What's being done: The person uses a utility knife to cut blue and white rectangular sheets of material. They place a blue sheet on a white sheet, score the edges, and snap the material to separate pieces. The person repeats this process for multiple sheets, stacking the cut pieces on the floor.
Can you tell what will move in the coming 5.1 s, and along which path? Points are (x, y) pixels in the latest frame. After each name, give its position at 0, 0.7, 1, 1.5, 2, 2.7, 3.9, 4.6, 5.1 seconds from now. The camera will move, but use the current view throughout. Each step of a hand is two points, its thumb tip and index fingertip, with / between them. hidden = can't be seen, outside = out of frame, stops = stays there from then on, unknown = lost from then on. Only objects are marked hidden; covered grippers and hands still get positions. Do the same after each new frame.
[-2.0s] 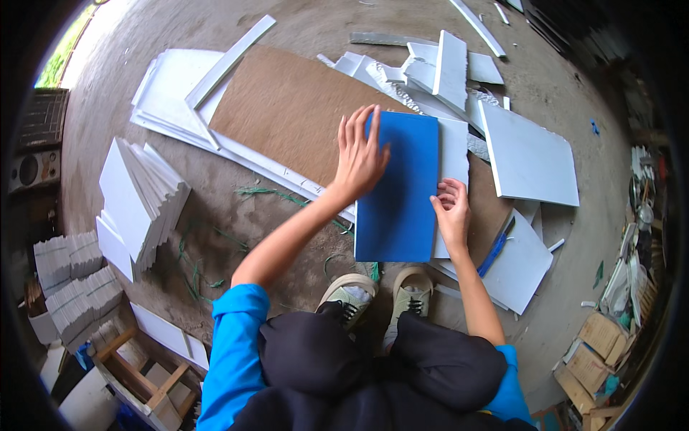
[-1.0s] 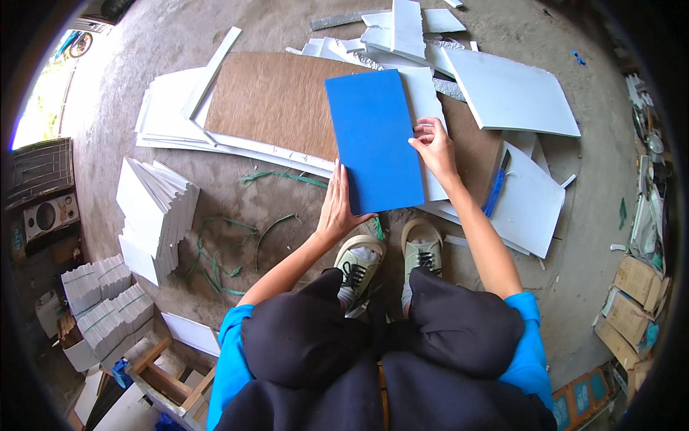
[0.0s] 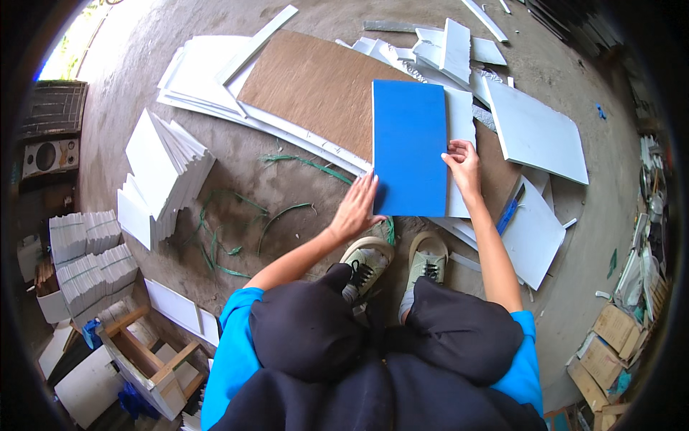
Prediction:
blue utility knife: (507, 213) (507, 213) (507, 213) (507, 213) (503, 213) (596, 203) (509, 137) (461, 115) (446, 101)
left hand: (384, 216)/(375, 175) (414, 109)/(399, 77) (412, 111)/(402, 82) (455, 171)/(468, 154) (485, 213)/(487, 202) (579, 142)/(572, 133) (470, 56)/(479, 65) (424, 168)/(432, 115) (423, 174)/(430, 112)
right hand: (443, 156)/(452, 142) (443, 158)/(451, 145) (440, 160)/(449, 149) (499, 193)/(506, 187) (489, 213)/(507, 210) (562, 196)/(588, 178) (484, 117)/(472, 118) (456, 119)/(462, 120) (442, 113)/(449, 111)

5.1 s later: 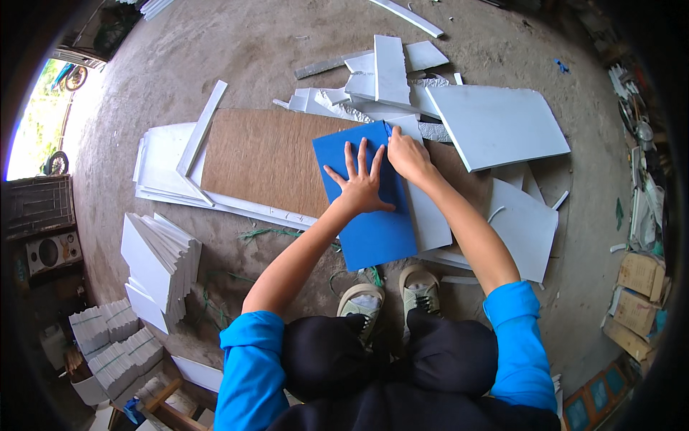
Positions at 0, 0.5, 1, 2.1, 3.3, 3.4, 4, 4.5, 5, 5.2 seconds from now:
blue rectangular sheet: (366, 196) (366, 197) hidden (369, 198) (362, 168) (363, 169) (363, 174) stops
white foam sheet: (426, 213) (426, 213) (426, 213) (426, 213) (429, 174) (430, 175) (433, 192) (429, 183) (431, 167) (431, 167)
blue utility knife: (391, 134) (408, 194) (417, 160) (423, 234) (423, 237) (424, 238) (399, 124) (380, 110) (405, 171) (421, 224)
right hand: (393, 145)/(400, 139) (412, 202)/(414, 197) (420, 170)/(422, 167) (422, 237)/(424, 235) (422, 243)/(428, 239) (422, 244)/(428, 240) (400, 130)/(405, 129) (382, 115)/(385, 115) (405, 174)/(409, 177) (419, 226)/(425, 226)

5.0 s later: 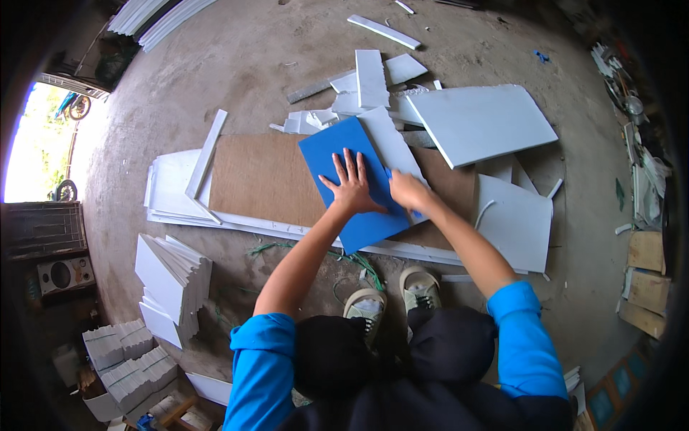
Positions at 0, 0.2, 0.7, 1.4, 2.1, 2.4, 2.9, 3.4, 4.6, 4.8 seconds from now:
blue rectangular sheet: (355, 185) (352, 185) (355, 183) (360, 206) stops
white foam sheet: (392, 149) (392, 149) (392, 149) (418, 199) (407, 195) (395, 163) (426, 202) stops
blue utility knife: (392, 178) (412, 225) (423, 241) (387, 149) (376, 153) (405, 204) (414, 221) (415, 235) (398, 159) (373, 139)
left hand: (386, 214)/(357, 155) (382, 212)/(355, 155) (381, 202)/(354, 152) (364, 182)/(342, 134) (368, 181)/(346, 135) (366, 180)/(343, 136) (390, 217)/(371, 158) (391, 222)/(369, 160) (390, 221)/(358, 161) (392, 225)/(358, 164)
right hand: (394, 181)/(398, 184) (412, 228)/(418, 228) (423, 242)/(428, 240) (387, 157)/(396, 157) (375, 145)/(377, 146) (406, 208)/(408, 207) (413, 220)/(416, 218) (418, 238)/(420, 237) (401, 171)/(408, 168) (372, 141)/(380, 140)

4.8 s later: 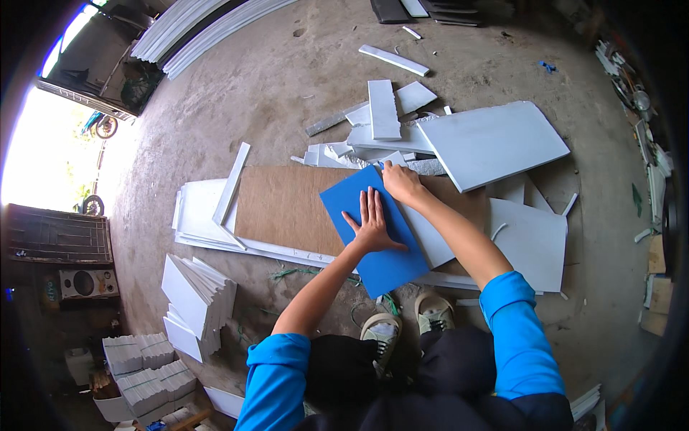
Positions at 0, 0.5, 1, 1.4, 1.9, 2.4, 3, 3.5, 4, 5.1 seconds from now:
blue rectangular sheet: (375, 232) (372, 231) (374, 232) (375, 233) (376, 234) (368, 236) (294, 229) (285, 226) stops
white foam sheet: (427, 234) (427, 234) (427, 234) (427, 234) (427, 234) (427, 234) (427, 234) (356, 239) (343, 240) (348, 317)
blue utility knife: (384, 169) (377, 170) (416, 238) (436, 270) (448, 240) (401, 211) (378, 220) (431, 174) (427, 167) (486, 161)
right hand: (383, 172)/(391, 170) (378, 178)/(382, 173) (410, 227)/(413, 231) (438, 276)/(438, 273) (438, 235)/(442, 236) (396, 211)/(400, 213) (368, 209)/(376, 207) (415, 157)/(427, 159) (403, 159)/(417, 152) (483, 178)/(485, 170)

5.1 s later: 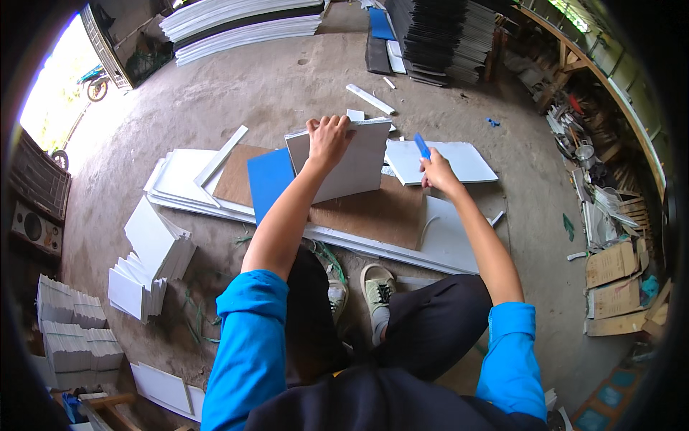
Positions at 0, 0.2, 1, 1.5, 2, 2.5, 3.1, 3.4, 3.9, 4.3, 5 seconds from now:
blue utility knife: (423, 149) (415, 139) (365, 141) (365, 139) (367, 139) (368, 139) (363, 135) (363, 142) (363, 145) (360, 147) (373, 167)
right hand: (420, 157)/(422, 157) (413, 150)/(418, 151) (366, 154)/(375, 155) (366, 149)/(377, 151) (366, 150)/(377, 151) (365, 152)/(379, 139) (361, 142)/(370, 144) (363, 150)/(372, 151) (368, 156)/(372, 152) (367, 152)/(368, 150) (362, 143)/(364, 144)

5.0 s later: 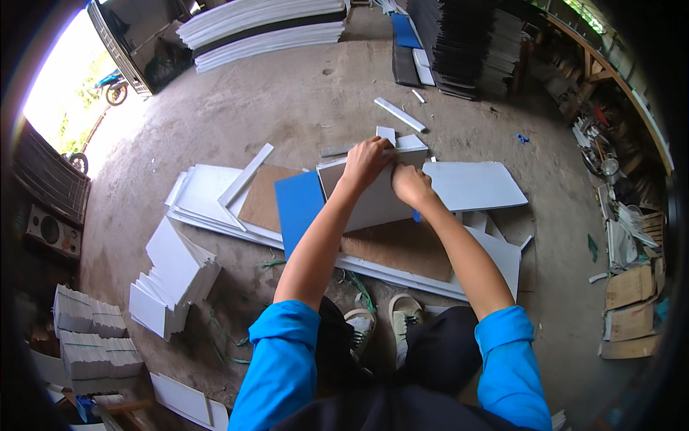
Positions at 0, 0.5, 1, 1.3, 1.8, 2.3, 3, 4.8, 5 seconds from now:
white foam sheet: (375, 194) (374, 197) (375, 194) (373, 197) (373, 196) (374, 192) (343, 188) (169, 265) (169, 261)
blue utility knife: (410, 201) (413, 210) (414, 218) (409, 220) (406, 230) (403, 259) (405, 254) hidden hidden
left hand: (395, 157)/(390, 149) (398, 159)/(392, 151) (394, 165)/(385, 154) (395, 168)/(385, 156) (391, 174)/(383, 160) (394, 172)/(386, 157) (348, 145)/(334, 133) (168, 296)/(168, 296) (170, 293)/(169, 292)
right hand: (399, 175)/(401, 175) (400, 183)/(401, 181) (399, 183)/(400, 179) (392, 191)/(395, 196) (387, 209)/(390, 209) (390, 232)/(394, 232) (404, 256)/(410, 253) (204, 271)/(191, 247) (204, 267)/(190, 246)

